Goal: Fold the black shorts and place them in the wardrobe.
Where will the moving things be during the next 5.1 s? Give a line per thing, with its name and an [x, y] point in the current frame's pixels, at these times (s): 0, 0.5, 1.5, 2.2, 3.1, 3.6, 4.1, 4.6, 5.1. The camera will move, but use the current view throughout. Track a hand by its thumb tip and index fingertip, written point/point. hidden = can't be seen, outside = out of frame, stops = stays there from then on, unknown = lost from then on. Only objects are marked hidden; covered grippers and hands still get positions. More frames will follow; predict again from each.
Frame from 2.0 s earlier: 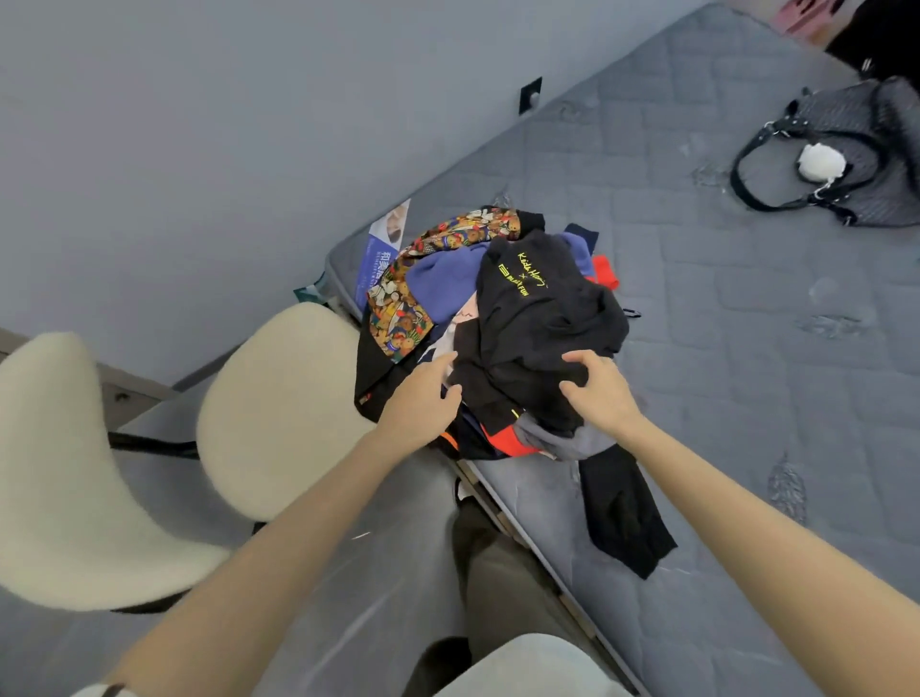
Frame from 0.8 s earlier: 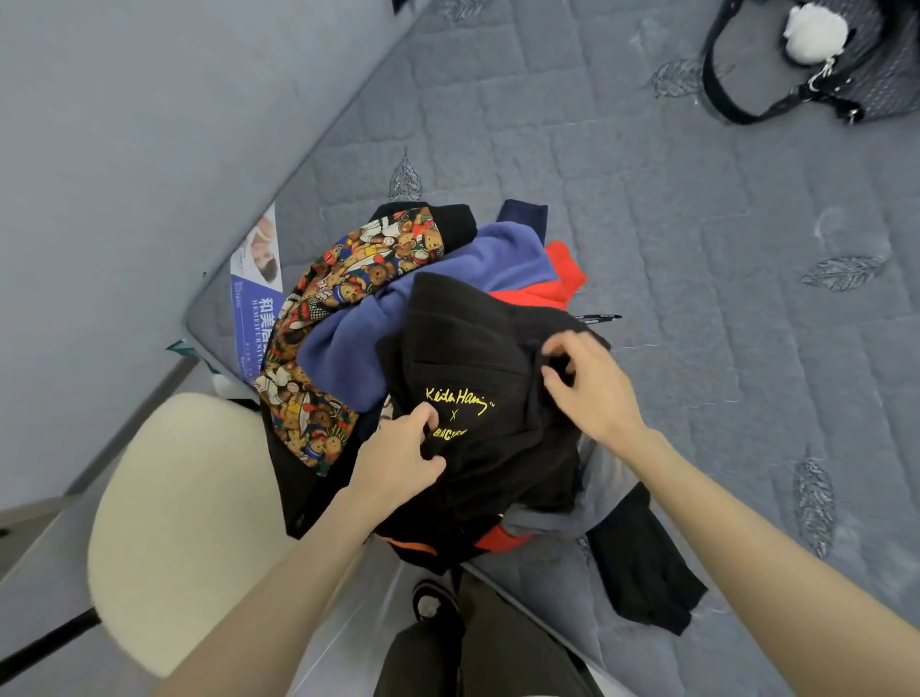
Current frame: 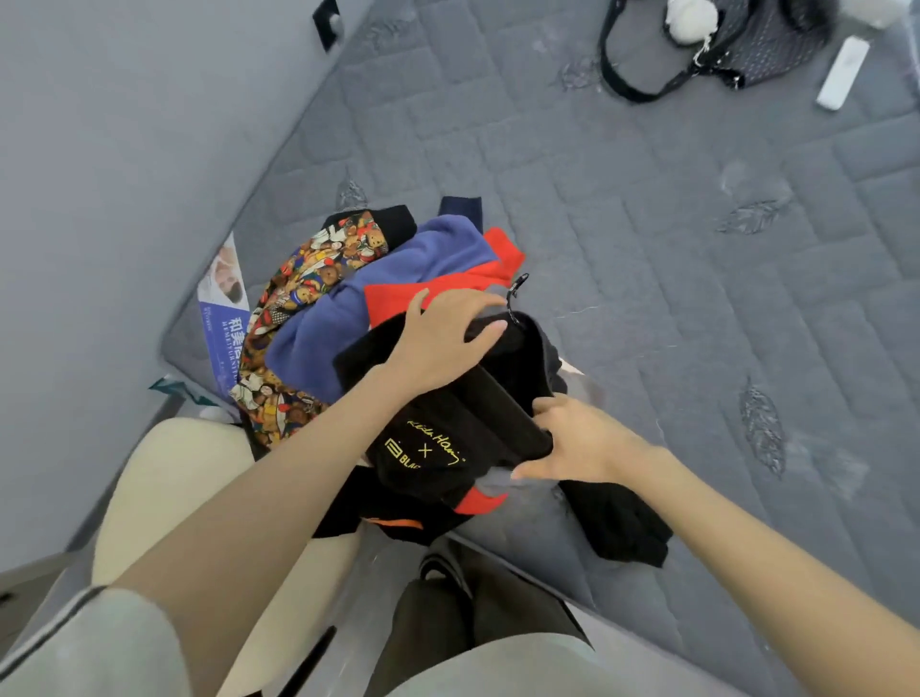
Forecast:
black shorts with yellow lettering: [460, 417] [495, 437] outside outside outside hidden hidden hidden hidden
left hand: [496, 321]/[498, 299] [415, 402]/[417, 355] outside outside unknown
right hand: [512, 469]/[546, 456] [589, 447]/[613, 473] [418, 629]/[371, 608] outside outside unknown

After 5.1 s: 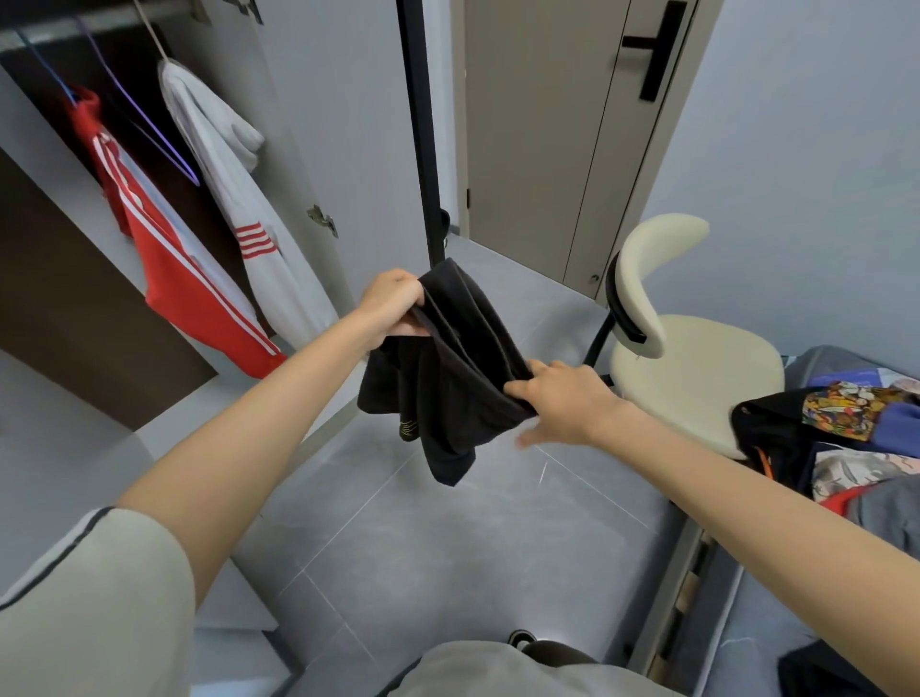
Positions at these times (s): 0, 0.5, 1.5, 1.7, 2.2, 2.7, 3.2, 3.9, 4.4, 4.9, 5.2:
black shorts with yellow lettering: [448, 371] [518, 441] [751, 410] [755, 364] [767, 304] [743, 323] [712, 363] [711, 364] [703, 370] [728, 302] [719, 312]
left hand: [412, 307]/[424, 300] [437, 342]/[444, 356] [717, 320]/[702, 336] [731, 290]/[723, 307] [741, 243]/[736, 253] [712, 286]/[714, 281] [669, 346]/[677, 343] [691, 350]/[703, 323] [692, 352]/[687, 338] [699, 293]/[714, 277] [682, 309]/[703, 298]
right hand: [518, 437]/[506, 391] [585, 371]/[596, 350] [853, 392]/[857, 371] [852, 352]/[855, 329] [854, 289]/[843, 271] [815, 310]/[801, 298] [767, 378]/[755, 383] [748, 353]/[749, 341] [734, 366]/[739, 368] [772, 305]/[770, 293] [745, 340]/[742, 328]

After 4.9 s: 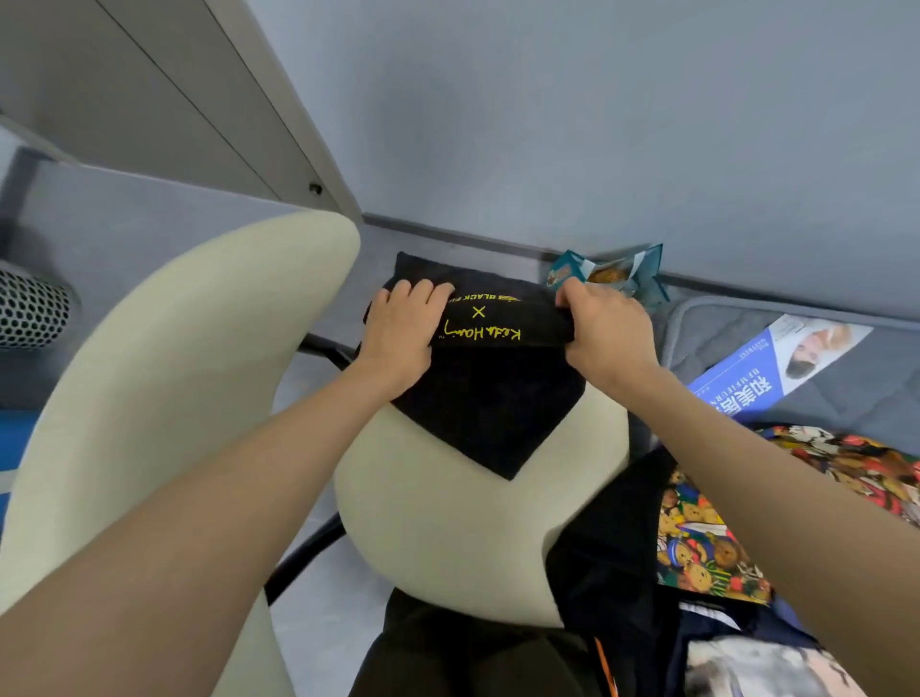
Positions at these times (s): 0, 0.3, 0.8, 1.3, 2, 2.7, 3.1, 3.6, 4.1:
black shorts with yellow lettering: [486, 352] [479, 367] [510, 428] [608, 425] [567, 389] [521, 427] [510, 452] [526, 677] outside
left hand: [426, 336]/[447, 278] [406, 386]/[440, 338] [452, 400]/[470, 381] [608, 360]/[649, 368] [566, 370]/[509, 323] [507, 400]/[460, 381] [491, 408]/[456, 383] [485, 609]/[428, 495] outside
right hand: [575, 336]/[565, 307] [539, 432]/[530, 402] [608, 451]/[615, 432] [638, 517]/[683, 508] [590, 401]/[636, 394] [547, 404]/[589, 376] [540, 418]/[573, 387] [601, 664]/[654, 552] outside

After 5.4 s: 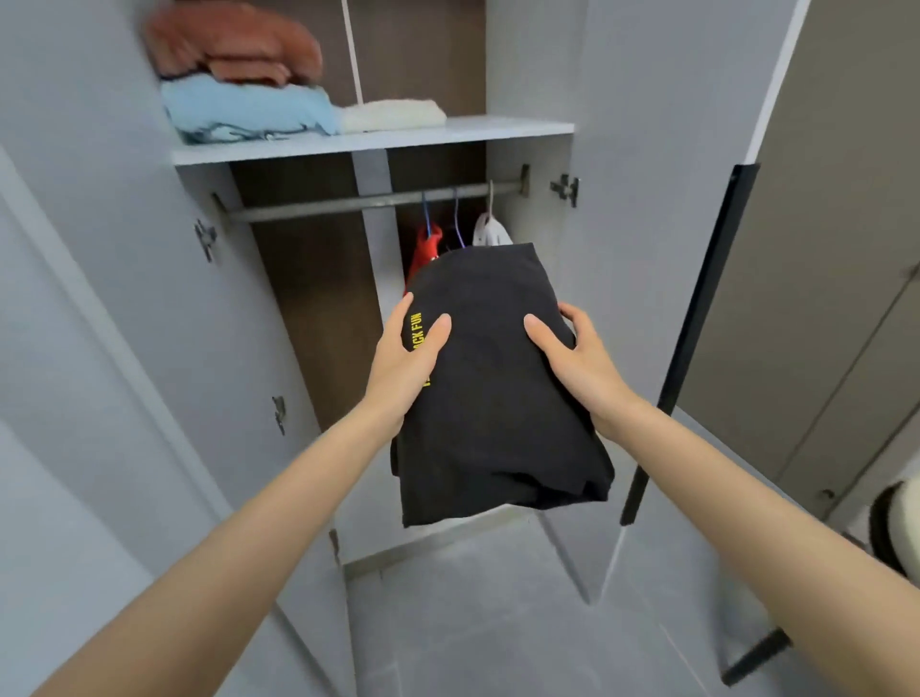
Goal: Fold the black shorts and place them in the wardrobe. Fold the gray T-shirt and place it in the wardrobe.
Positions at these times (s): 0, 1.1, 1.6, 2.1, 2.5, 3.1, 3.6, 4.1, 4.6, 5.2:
black shorts with yellow lettering: [496, 388] [502, 74] [496, 128] [492, 125] [489, 119] [501, 108] [501, 108] [501, 108] [501, 108] hidden
left hand: [447, 311]/[415, 288] [466, 5]/outside [462, 85]/[452, 74] [476, 98]/[474, 92] [476, 98]/[473, 94] [491, 79]/[495, 62] [495, 107]/[499, 81] [568, 237]/[579, 213] outside outside
right hand: [530, 312]/[545, 301] outside [499, 71]/[505, 55] [497, 92]/[490, 92] [500, 93]/[494, 94] [529, 80]/[520, 71] [540, 125]/[530, 117] [625, 251]/[616, 235] outside outside

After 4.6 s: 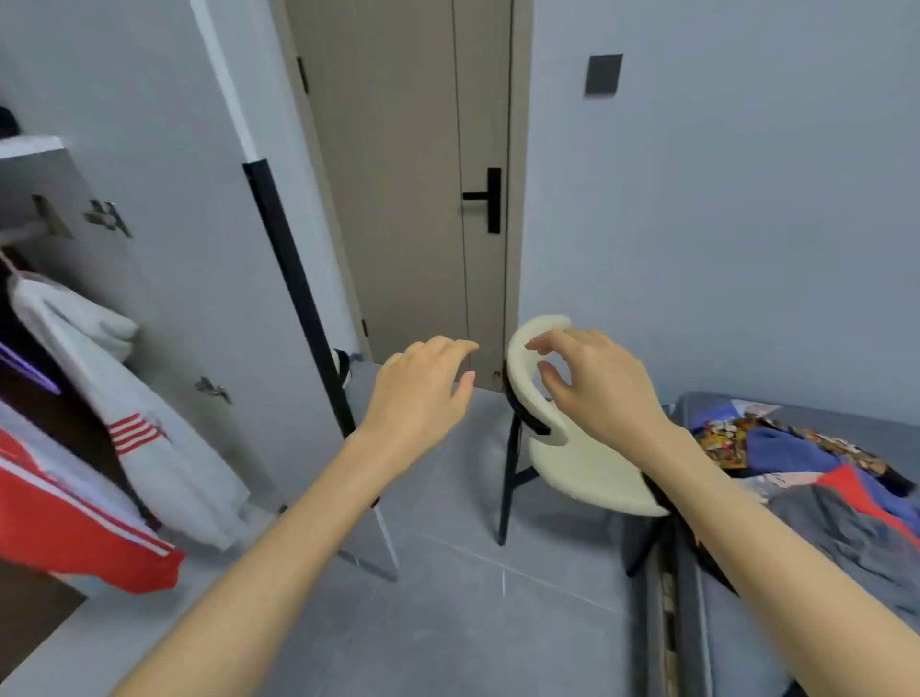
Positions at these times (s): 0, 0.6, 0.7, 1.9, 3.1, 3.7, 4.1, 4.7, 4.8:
gray printed T-shirt: [848, 539] [848, 539] [848, 539] [843, 570] outside [798, 567] [763, 575] [780, 663] [791, 673]
left hand: [472, 363]/[477, 330] [771, 447]/[769, 427] [780, 461]/[781, 444] [804, 582]/[812, 573] outside [834, 480]/[832, 499] [729, 545]/[721, 540] [708, 526]/[718, 537] [728, 519]/[721, 532]
right hand: [545, 359]/[532, 344] [883, 510]/[859, 493] [898, 538]/[874, 518] [885, 646]/[907, 661] outside [857, 558]/[860, 568] [805, 504]/[787, 491] outside outside

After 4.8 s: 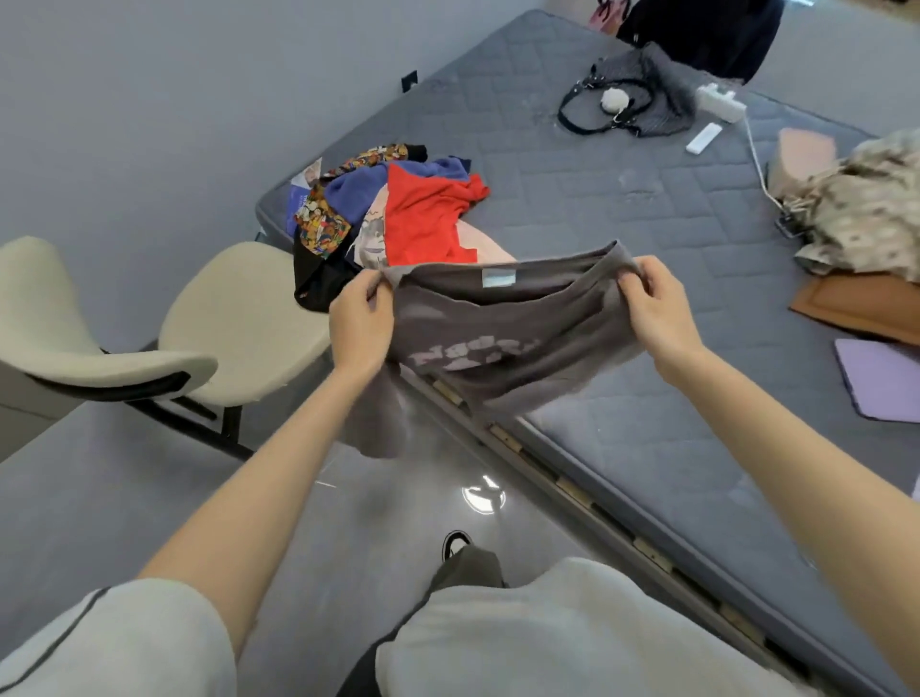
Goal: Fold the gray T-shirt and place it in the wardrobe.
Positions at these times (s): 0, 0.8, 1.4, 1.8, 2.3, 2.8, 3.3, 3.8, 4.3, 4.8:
gray printed T-shirt: [496, 338] [616, 654] [558, 600] [617, 455] [643, 356] [628, 356] [604, 360] [595, 352] [590, 337] [607, 354]
left hand: [378, 284]/[384, 300] [567, 602]/[498, 576] [508, 441]/[499, 436] [567, 336]/[552, 331] [607, 261]/[595, 259] [581, 276]/[572, 260] [523, 327]/[496, 317] [510, 301]/[506, 300] [535, 293]/[534, 277] [531, 318]/[527, 317]
right hand: [624, 274]/[613, 285] [716, 641]/[720, 647] [711, 581]/[763, 629] [771, 445]/[772, 458] [762, 332]/[755, 337] [700, 333]/[708, 324] [588, 302]/[582, 296] [550, 304]/[550, 302] [574, 299]/[572, 291] [571, 317]/[585, 326]

